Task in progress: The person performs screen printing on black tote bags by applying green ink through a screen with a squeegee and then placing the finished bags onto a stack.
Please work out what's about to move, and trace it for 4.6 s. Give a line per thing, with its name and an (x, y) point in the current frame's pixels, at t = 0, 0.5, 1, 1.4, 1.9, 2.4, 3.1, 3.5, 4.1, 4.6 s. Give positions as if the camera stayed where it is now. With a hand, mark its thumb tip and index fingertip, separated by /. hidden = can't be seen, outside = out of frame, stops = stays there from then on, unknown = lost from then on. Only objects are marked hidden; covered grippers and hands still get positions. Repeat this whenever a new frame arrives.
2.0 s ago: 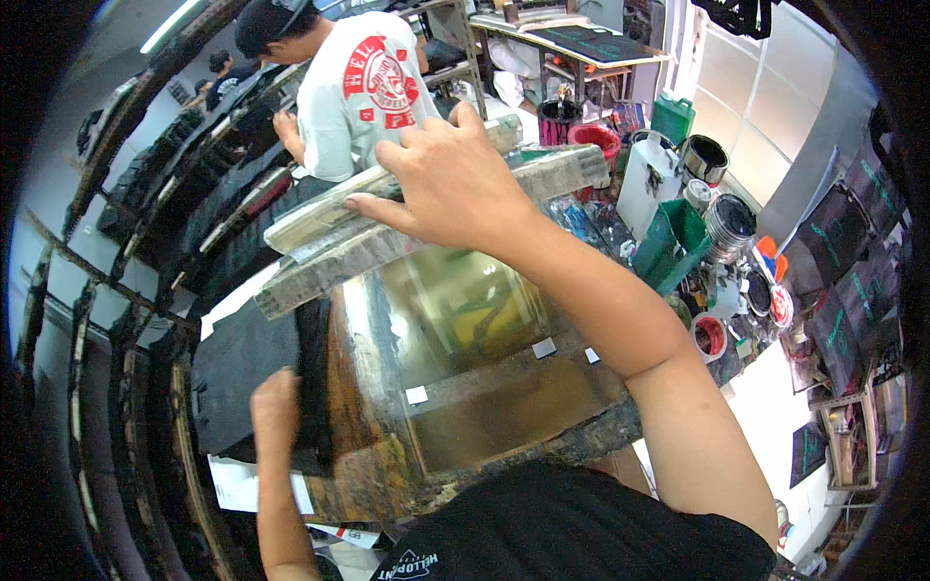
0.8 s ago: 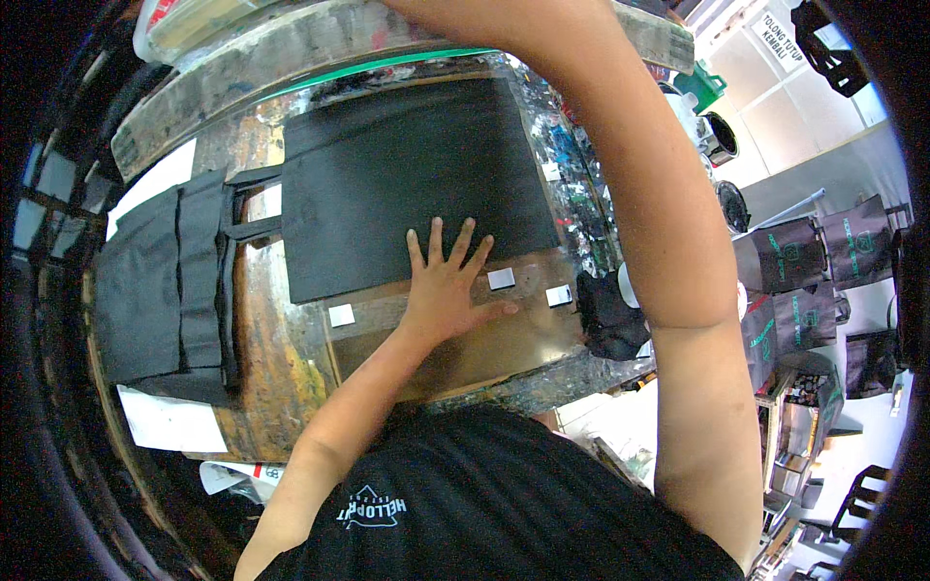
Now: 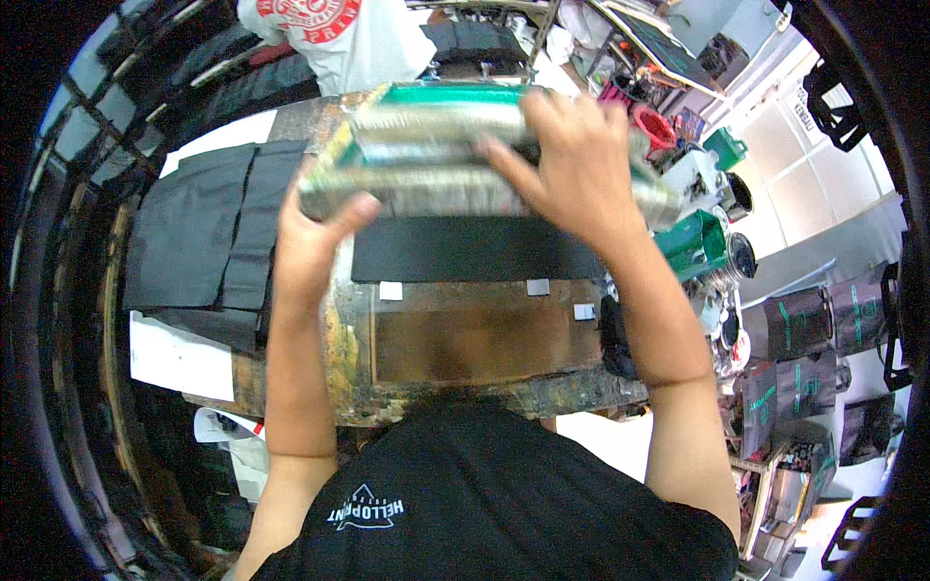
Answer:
wooden screen printing frame: (472, 163) (466, 198) (470, 198) (473, 201) (477, 190) (477, 190) (477, 190) (477, 190) (477, 190) (482, 158)
wooden squeegee: (480, 128) (490, 244) (473, 166) (471, 104) (473, 98) (464, 100) (473, 220) (477, 254) (484, 270) (491, 201)
left hand: (378, 203)/(334, 157) (410, 320)/(353, 267) (411, 335)/(354, 274) (410, 339)/(361, 289) (404, 239)/(365, 177) (456, 105)/(426, 97) (463, 233)/(428, 224) (463, 272)/(433, 255) (385, 327)/(364, 290) (372, 256)/(326, 216)
right hand: (489, 148)/(530, 114) (514, 267)/(517, 224) (496, 183)/(487, 147) (481, 118)/(478, 86) (490, 100)/(481, 81) (487, 109)/(479, 91) (502, 222)/(496, 212) (509, 268)/(500, 249) (473, 287)/(496, 262) (479, 220)/(520, 194)

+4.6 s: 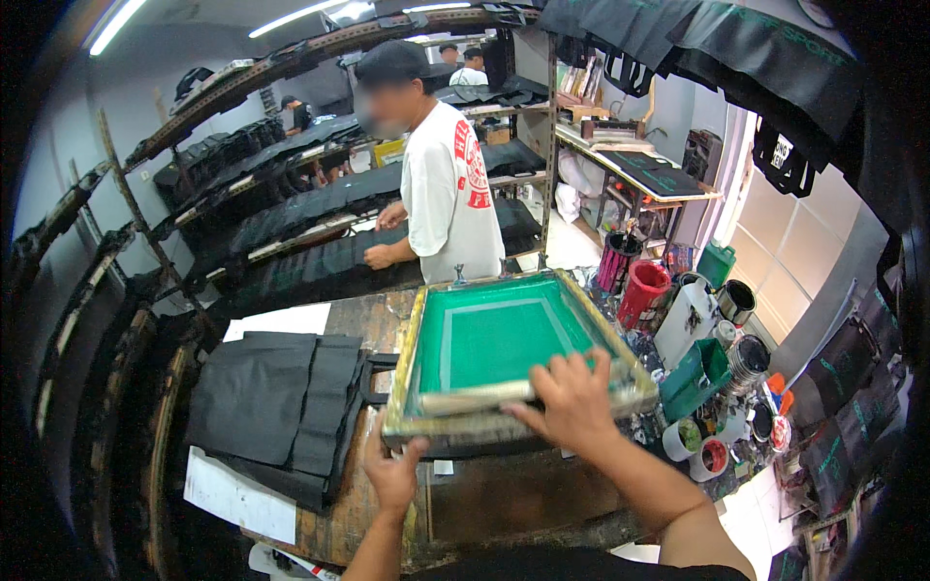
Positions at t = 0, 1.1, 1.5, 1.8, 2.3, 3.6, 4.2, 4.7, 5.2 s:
wooden screen printing frame: (509, 353) (512, 296) (512, 297) (505, 304) (499, 285) (504, 269) (504, 279) stops
wooden squeegee: (516, 392) (508, 249) (507, 252) (498, 257) (496, 236) (493, 222) (493, 242) (466, 256) hidden
black tote bag: (501, 444) (492, 377) (392, 382) (368, 376) (368, 376) (368, 376) hidden hidden hidden
black tote bag: (251, 395) (251, 395) (251, 395) (251, 395) (251, 395) (262, 389) (460, 396) (504, 382) (511, 386)
left hand: (427, 439)/(388, 407) (367, 377)/(368, 345) (262, 350)/(261, 327) (337, 415)/(331, 408) (409, 486)/(404, 489) (313, 414)/(310, 403) (579, 458)/(565, 415) (570, 480)/(554, 426) (571, 471)/(545, 422)
right hand: (508, 409)/(538, 382) (484, 256)/(522, 244) (478, 260)/(520, 246) (475, 262)/(520, 247) (485, 239)/(527, 231) (491, 225)/(532, 216) (477, 236)/(518, 225) (459, 198)/(524, 231) (482, 219)/(526, 215)

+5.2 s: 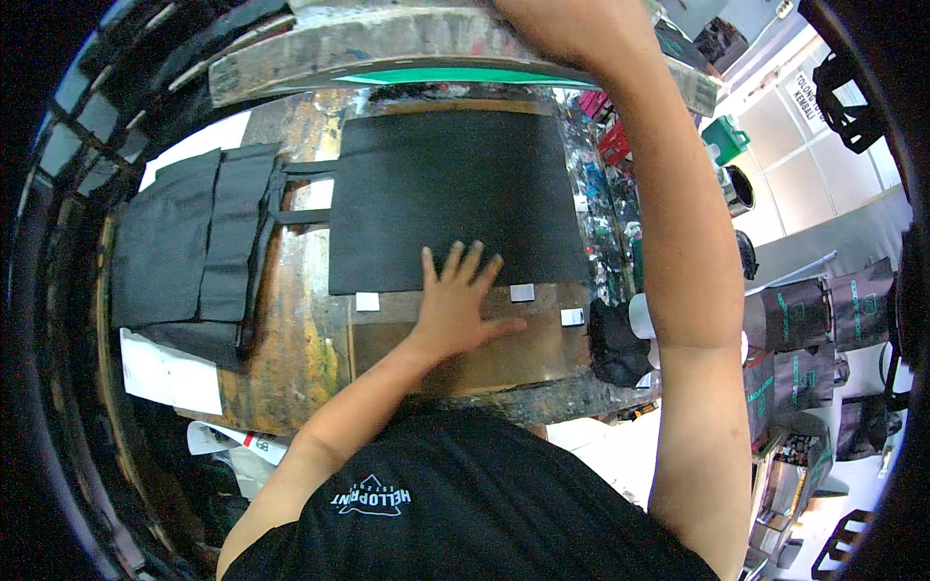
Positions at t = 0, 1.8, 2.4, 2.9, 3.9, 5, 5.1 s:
wooden screen printing frame: (458, 51) (450, 196) stops
wooden squeegee: hidden (442, 197) (462, 93) (442, 81) (448, 147) (457, 289) (458, 291)
left hand: (518, 319)/(492, 251) (392, 339)/(331, 284) (389, 341)/(331, 290) (375, 329)/(325, 272) (434, 157)/(399, 149) (364, 332)/(330, 286) (366, 337)/(334, 291)
right hand: outside (470, 203)/(457, 182) (473, 109)/(470, 80) (460, 94)/(452, 66) (467, 155)/(462, 136) (484, 305)/(473, 282) (483, 310)/(472, 285)

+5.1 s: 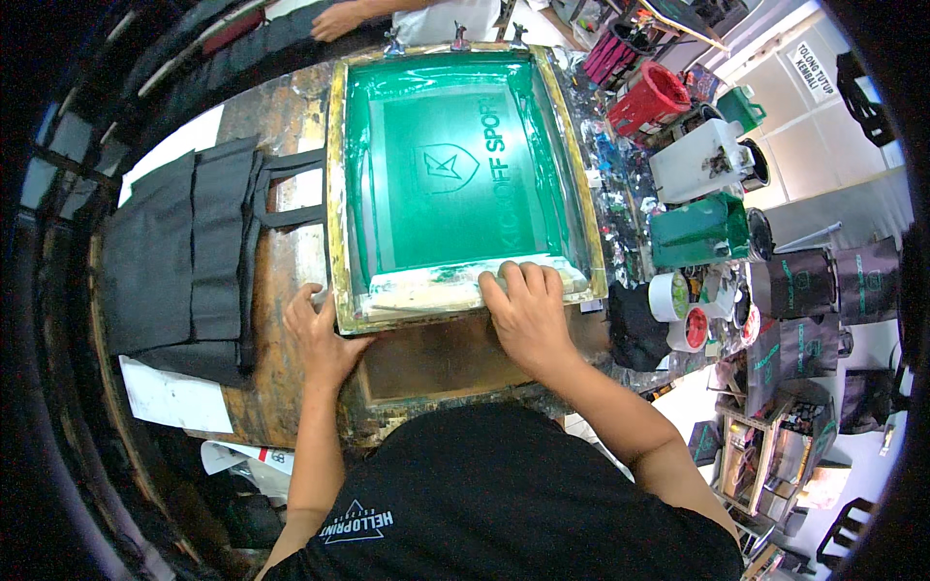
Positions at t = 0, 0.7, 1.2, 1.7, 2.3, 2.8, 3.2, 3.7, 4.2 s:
wooden screen printing frame: (459, 182) (475, 152) (467, 61) (461, 36) (475, 57) (482, 29) (482, 33) (470, 34) (464, 36)
wooden squeegee: (471, 283) (482, 191) outside outside outside outside outside outside outside
black tote bag: hidden (439, 295) (472, 188) (447, 172) (177, 224) (177, 224) (177, 224) (177, 224) hidden
black tote bag: (150, 259) (150, 259) (150, 259) (150, 259) (150, 259) (137, 276) (144, 261) (354, 187) (414, 166)
left hand: (373, 334)/(335, 289) (302, 258)/(246, 215) (354, 280)/(289, 234) (262, 202)/(258, 170) (175, 261)/(152, 261) (185, 296)/(183, 307) (203, 274)/(194, 284) (501, 218)/(488, 213) (500, 300)/(481, 234)
right hand: (499, 302)/(486, 276) (437, 204)/(499, 152) outside outside outside outside outside outside outside

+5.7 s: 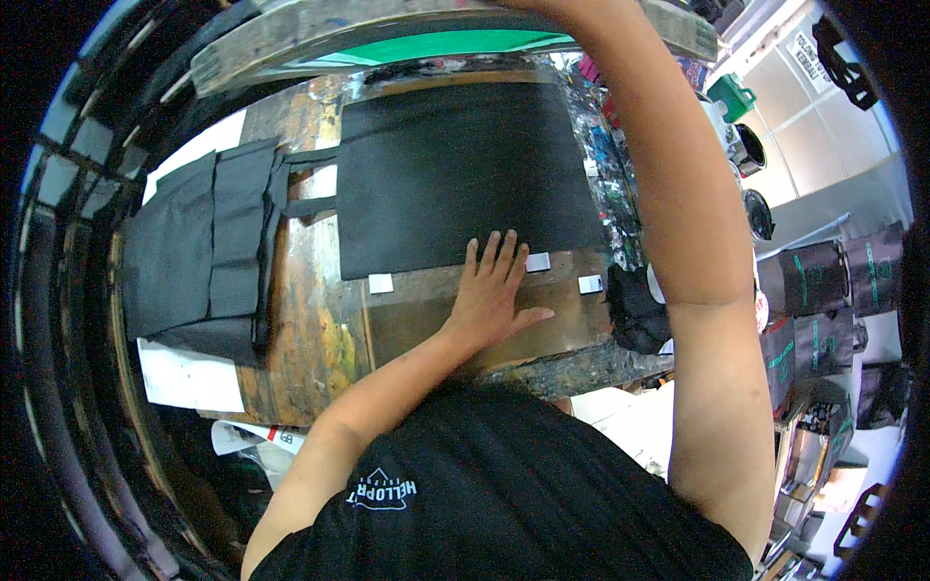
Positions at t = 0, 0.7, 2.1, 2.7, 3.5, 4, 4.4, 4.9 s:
wooden screen printing frame: (450, 26) (452, 140) (470, 175) (472, 165) stops
wooden squeegee: hidden (456, 145) (451, 70) (451, 67) (454, 80) (465, 156) (481, 259) (480, 254)
black tote bag: (462, 177) (447, 256) stops
left hand: (548, 313)/(522, 245) (370, 229)/(322, 181) (409, 326)/(353, 277) (401, 220)/(356, 163) (437, 91)/(404, 82) (447, 171)/(409, 160) (460, 273)/(418, 268) (389, 301)/(342, 264)
right hand: outside (468, 164)/(513, 122) (465, 86)/(457, 51) (469, 69)/(458, 54) (486, 92)/(494, 78) (513, 168)/(511, 148) (533, 263)/(529, 240) (519, 267)/(517, 235)

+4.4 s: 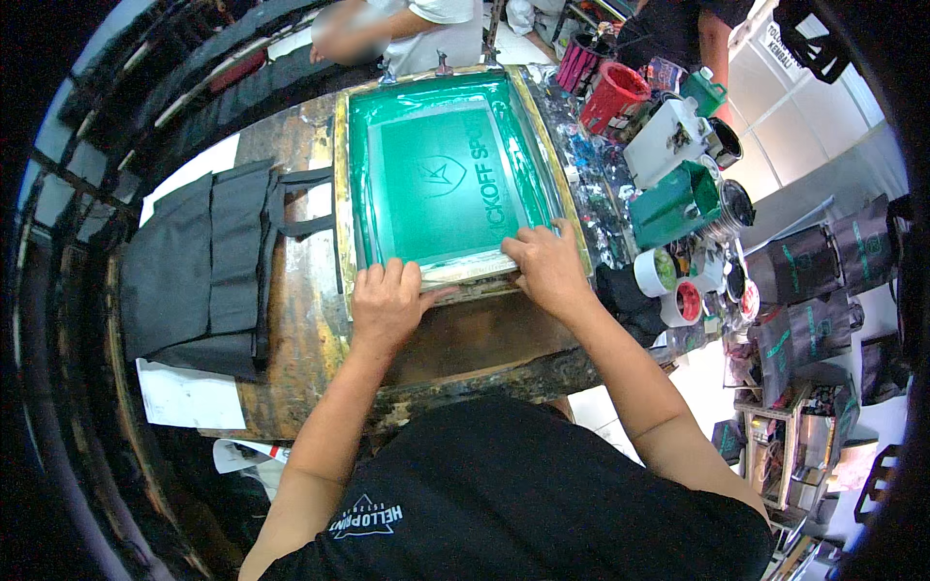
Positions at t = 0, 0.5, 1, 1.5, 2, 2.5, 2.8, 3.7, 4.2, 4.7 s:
wooden screen printing frame: (450, 180) (450, 180) (450, 180) (437, 87) (434, 35) (431, 49) (437, 48) (440, 49) (436, 44) (425, 51)
wooden squeegee: (465, 267) (463, 263) (458, 254) (418, 12) outside outside outside outside outside outside
black tote bag: (431, 261) (431, 261) (431, 261) (431, 261) (458, 175) (329, 197) (94, 139) stops
black tote bag: (167, 269) (167, 269) (167, 269) (167, 269) (167, 269) (167, 269) (167, 269) (155, 278) (248, 242) (421, 163)
left hand: (446, 283)/(406, 280) (381, 318)/(333, 285) (378, 323)/(339, 289) (302, 164)/(223, 146) (356, 266)/(326, 232) (186, 215)/(189, 198) (153, 263)/(134, 267) (206, 301)/(200, 305) (356, 214)/(352, 217) (485, 229)/(484, 212)
right hand: (516, 267)/(509, 245) (502, 271)/(497, 240) (502, 265)/(497, 230) (434, 13)/outside outside outside outside outside outside outside

